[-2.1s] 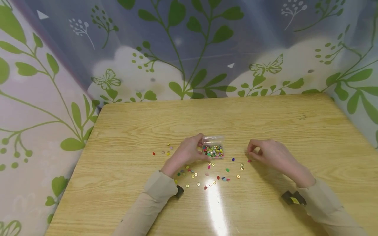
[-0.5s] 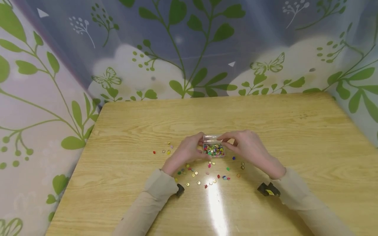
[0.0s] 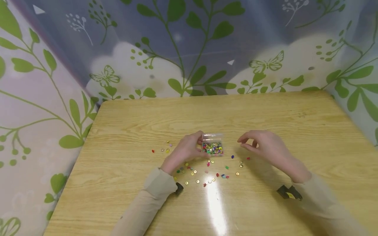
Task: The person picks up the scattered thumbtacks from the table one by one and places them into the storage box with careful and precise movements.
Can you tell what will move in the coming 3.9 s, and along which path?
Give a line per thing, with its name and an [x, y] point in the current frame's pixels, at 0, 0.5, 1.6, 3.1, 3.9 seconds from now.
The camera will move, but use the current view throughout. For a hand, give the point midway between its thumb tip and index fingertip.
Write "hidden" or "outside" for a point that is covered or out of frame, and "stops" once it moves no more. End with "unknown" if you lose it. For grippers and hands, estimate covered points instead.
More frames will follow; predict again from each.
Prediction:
pink thumbtack: [249, 159] [249, 159] [232, 149] hidden hidden
dark blue thumbtack: [233, 157] [233, 157] [233, 157] [233, 157] [226, 148]
right hand: [238, 142] [244, 158] [230, 147] [231, 156] [223, 148]

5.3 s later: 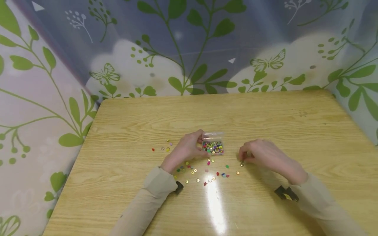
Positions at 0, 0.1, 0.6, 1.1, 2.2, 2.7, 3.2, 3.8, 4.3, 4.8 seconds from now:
gold thumbtack: [242, 161] [242, 161] [234, 149] [221, 145] hidden hidden hidden hidden hidden hidden
gold thumbtack: [242, 165] [242, 165] [242, 165] [242, 165] [242, 165] [240, 164] [238, 153] [218, 145] hidden hidden
right hand: [240, 159] [239, 160] [235, 150] [220, 146] [236, 157] [238, 162] [237, 154] [219, 145] [216, 145] [228, 157]

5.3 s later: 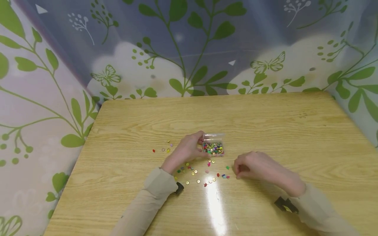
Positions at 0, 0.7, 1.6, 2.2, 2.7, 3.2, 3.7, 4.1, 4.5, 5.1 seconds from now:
gold thumbtack: [237, 174] [232, 158] hidden hidden hidden hidden hidden hidden hidden hidden
green thumbtack: [227, 168] [227, 168] [227, 168] [226, 167] [225, 161] [220, 143] hidden hidden hidden hidden
pink thumbtack: [228, 177] [228, 177] [228, 177] [228, 177] [228, 177] [228, 177] [228, 177] [228, 177] [227, 175] [225, 157]
right hand: [235, 174] [230, 157] [222, 142] [225, 165] [226, 159] [221, 142] [223, 148] [225, 173] [225, 172] [226, 158]

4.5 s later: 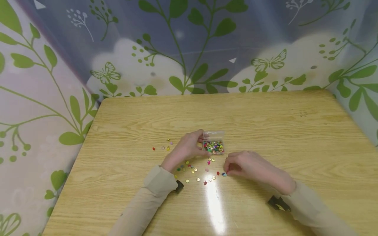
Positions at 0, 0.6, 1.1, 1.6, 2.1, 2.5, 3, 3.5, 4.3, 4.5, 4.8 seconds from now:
pink thumbtack: [227, 173] [225, 156] [216, 144] hidden hidden hidden hidden hidden hidden hidden hidden
light blue thumbtack: [225, 175] [225, 175] [225, 175] [225, 175] [224, 173] [224, 166] [221, 150] hidden hidden hidden hidden
dark blue thumbtack: [223, 174] [223, 174] [223, 174] [223, 174] [223, 174] [223, 174] [223, 174] [223, 174] [222, 174] [222, 173] [222, 163]
right hand: [225, 170] [226, 156] [216, 145] [218, 147] [223, 171] [225, 165] [220, 150] [217, 142] [220, 172] [222, 172] [223, 160]

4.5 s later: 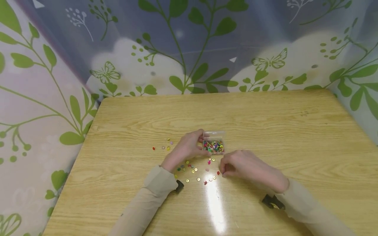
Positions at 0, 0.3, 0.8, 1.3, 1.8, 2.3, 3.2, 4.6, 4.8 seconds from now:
dark blue thumbtack: [222, 173] [223, 163] [218, 147] [216, 144] hidden hidden hidden hidden hidden
red thumbtack: [218, 173] [218, 173] [218, 173] [218, 173] [218, 173] [218, 174] [218, 149] hidden hidden
right hand: [222, 171] [223, 160] [218, 146] [216, 144] [216, 161] [217, 173] [217, 148] [216, 141] [216, 142]

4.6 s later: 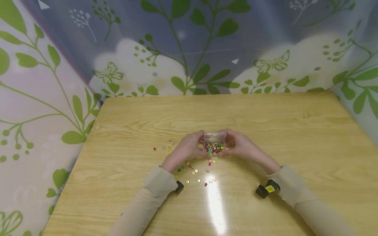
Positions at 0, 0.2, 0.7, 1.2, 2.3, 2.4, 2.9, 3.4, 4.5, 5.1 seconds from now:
gold thumbtack: hidden hidden hidden [166, 141] [210, 144] [211, 142] hidden hidden hidden hidden
yellow-gold thumbtack: [170, 140] [170, 140] [170, 140] [170, 140] [170, 140] [170, 140] [170, 140] [170, 140] [188, 138] [214, 142]
left hand: [209, 147] [209, 147] [179, 126] [167, 140] [210, 144] [211, 143] [207, 135] [173, 132] [189, 137] [213, 143]

